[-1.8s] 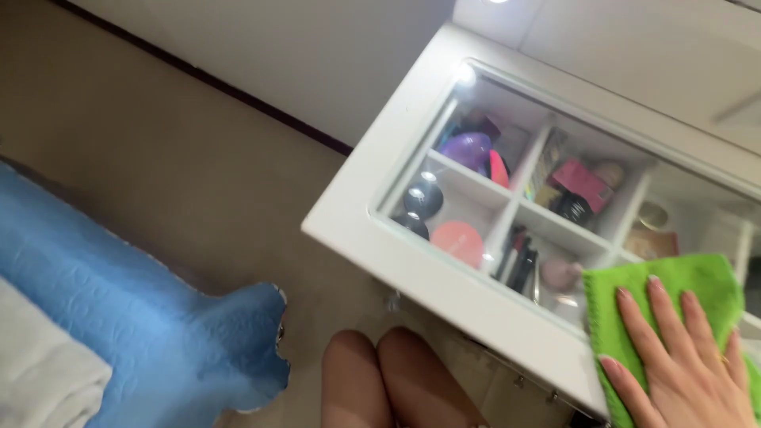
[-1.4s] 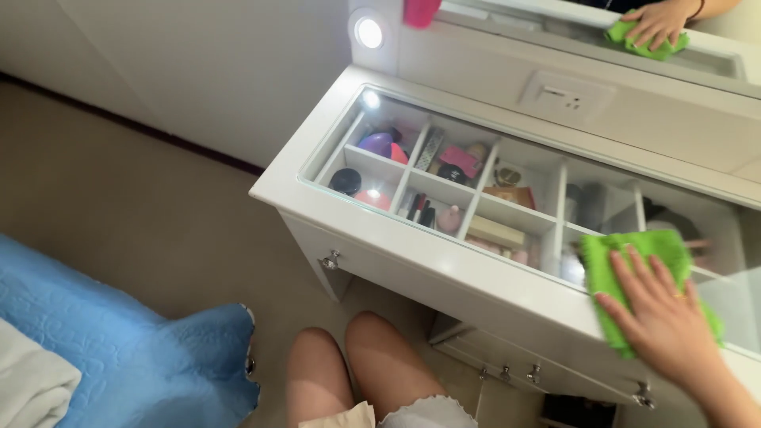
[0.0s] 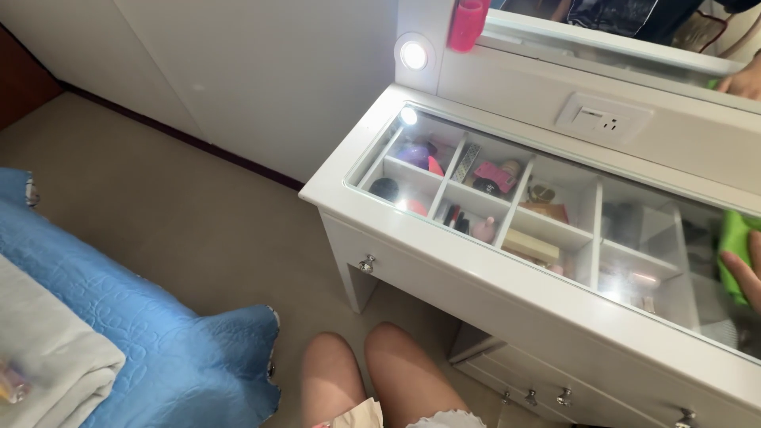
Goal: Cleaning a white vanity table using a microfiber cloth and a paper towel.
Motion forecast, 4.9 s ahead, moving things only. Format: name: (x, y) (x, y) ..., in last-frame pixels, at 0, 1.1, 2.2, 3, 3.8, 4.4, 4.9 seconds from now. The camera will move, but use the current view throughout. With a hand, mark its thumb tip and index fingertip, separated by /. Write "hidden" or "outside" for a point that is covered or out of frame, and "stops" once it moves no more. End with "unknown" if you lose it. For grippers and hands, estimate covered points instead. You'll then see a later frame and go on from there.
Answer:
green microfiber cloth: (740, 252) (386, 105) (368, 115) (441, 134) (410, 124) (421, 128) (411, 128)
right hand: (716, 249)/(730, 236) (370, 124)/(371, 105) (353, 128)/(357, 115) (392, 148)/(388, 138) (365, 129)/(362, 125) (371, 131)/(370, 129) (363, 131)/(361, 129)

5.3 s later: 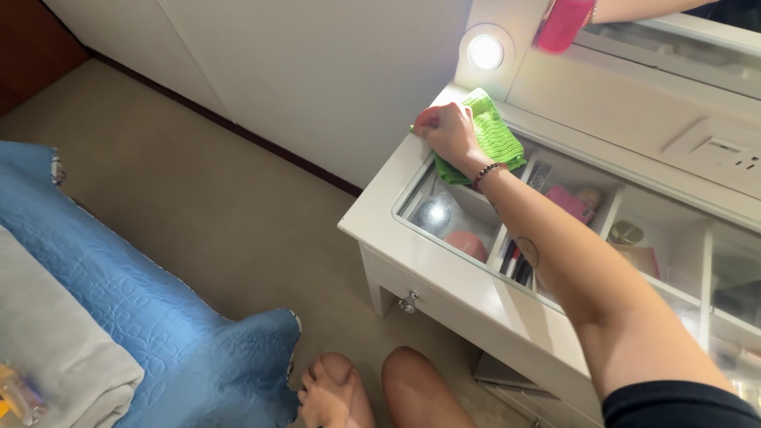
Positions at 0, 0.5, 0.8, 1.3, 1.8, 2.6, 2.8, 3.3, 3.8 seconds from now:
green microfiber cloth: (485, 137) (488, 143) (538, 212) (514, 164) (433, 117) (413, 249) (524, 310) outside (621, 397)
right hand: (419, 135)/(416, 131) (420, 138)/(419, 132) (490, 218)/(479, 195) (488, 166)/(503, 125) (403, 121)/(407, 118) (387, 285)/(358, 251) (491, 336)/(455, 297) outside/(668, 390) (571, 391)/(571, 354)

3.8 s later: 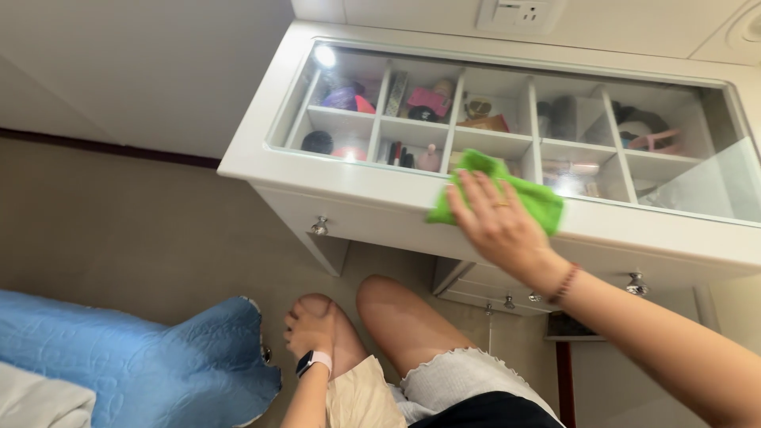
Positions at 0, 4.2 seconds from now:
green microfiber cloth: (499, 196) outside
right hand: (468, 213)/(454, 183) outside

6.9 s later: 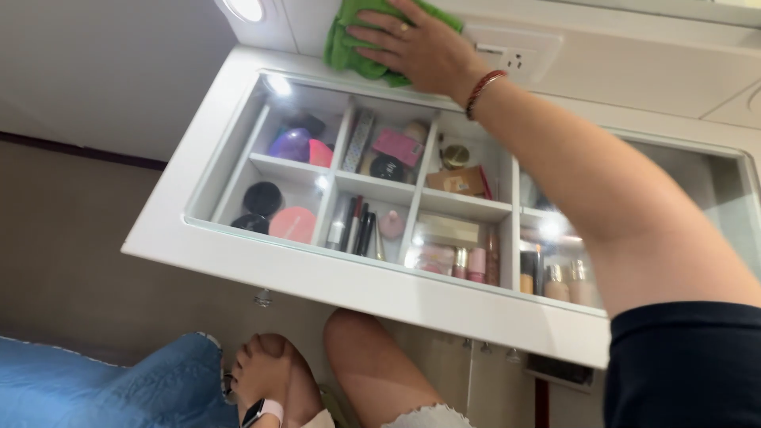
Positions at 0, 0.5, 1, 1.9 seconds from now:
green microfiber cloth: (375, 38) (476, 51) (505, 40) hidden
pink hair roller with metal clip: hidden (458, 72) (468, 53) outside
right hand: (397, 65)/(358, 46) (489, 77)/(474, 66) (492, 84)/(476, 70) unknown

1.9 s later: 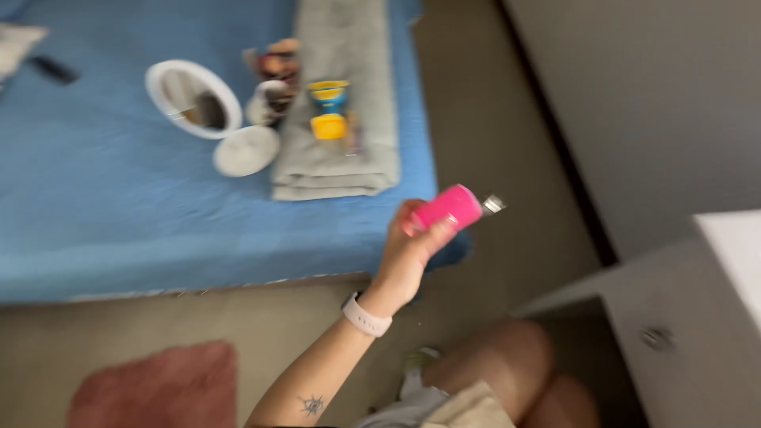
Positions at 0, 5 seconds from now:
pink hair roller with metal clip: (447, 212) (265, 138)

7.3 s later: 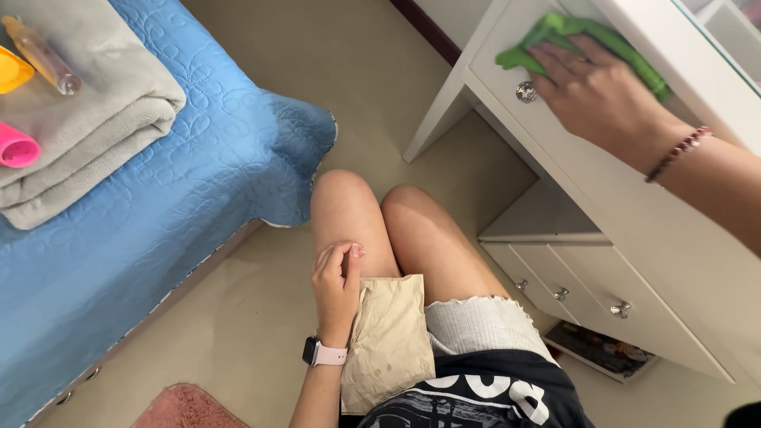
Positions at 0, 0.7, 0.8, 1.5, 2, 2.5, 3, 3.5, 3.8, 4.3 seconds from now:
green microfiber cloth: (580, 48) (581, 57) (613, 75) (598, 68) (588, 23) (635, 109) outside (606, 164) outside (731, 264)
left hand: (356, 248)/(357, 248) (361, 247)/(361, 246) (356, 248)/(356, 246) (365, 236)/(365, 236) (354, 247)/(355, 245) (347, 239)/(344, 237) (356, 237)/(353, 237) (438, 246)/(434, 238) (350, 241)/(349, 235) (378, 234)/(373, 230)
right hand: (557, 90)/(540, 66) (553, 98)/(544, 81) (577, 106)/(566, 93) (567, 105)/(556, 89) (555, 60)/(544, 40) (604, 144)/(595, 99) (730, 296)/(714, 257) (594, 189)/(583, 156) (748, 329)/(717, 288) (715, 287)/(700, 257)

